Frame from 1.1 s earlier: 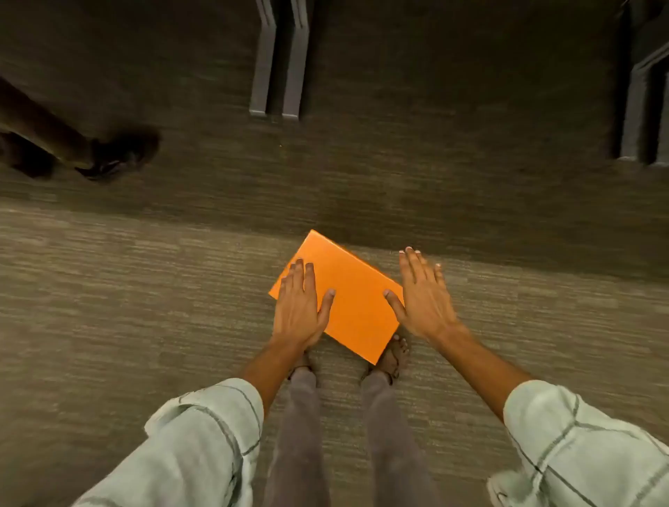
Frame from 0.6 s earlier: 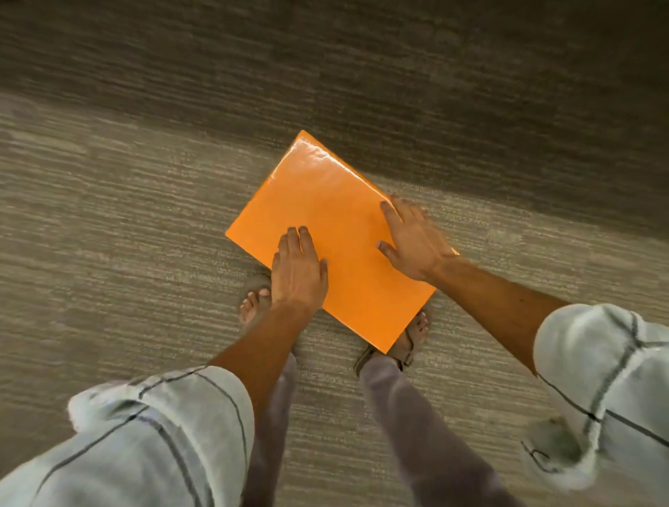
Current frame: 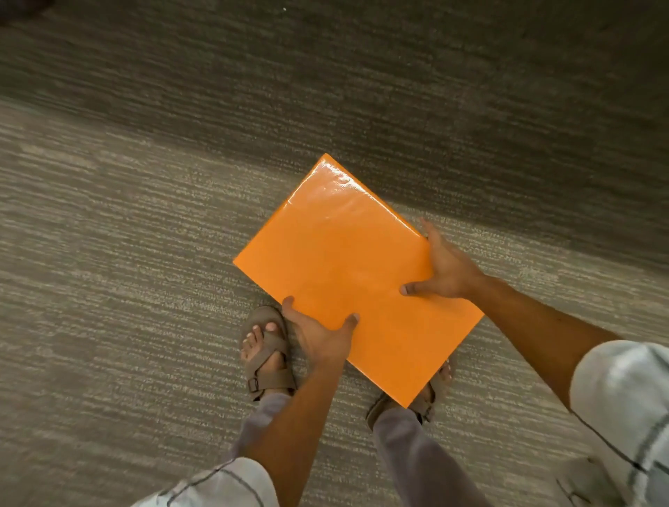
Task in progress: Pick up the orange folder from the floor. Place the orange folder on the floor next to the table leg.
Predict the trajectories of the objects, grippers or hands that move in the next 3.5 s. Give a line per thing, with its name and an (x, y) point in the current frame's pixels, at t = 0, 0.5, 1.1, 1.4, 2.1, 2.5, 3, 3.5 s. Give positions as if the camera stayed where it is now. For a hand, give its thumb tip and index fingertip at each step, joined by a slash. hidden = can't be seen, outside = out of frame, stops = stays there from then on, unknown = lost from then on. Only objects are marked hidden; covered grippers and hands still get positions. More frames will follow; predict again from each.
orange box-like folder: (361, 278) (358, 209) outside outside outside outside outside outside
left hand: (357, 315)/(295, 293) (323, 240)/(266, 185) outside outside (327, 47)/(310, 28) outside outside outside
right hand: (401, 294)/(420, 220) (402, 252)/(448, 192) (433, 28)/outside (417, 17)/outside (398, 60)/(416, 50) outside outside outside

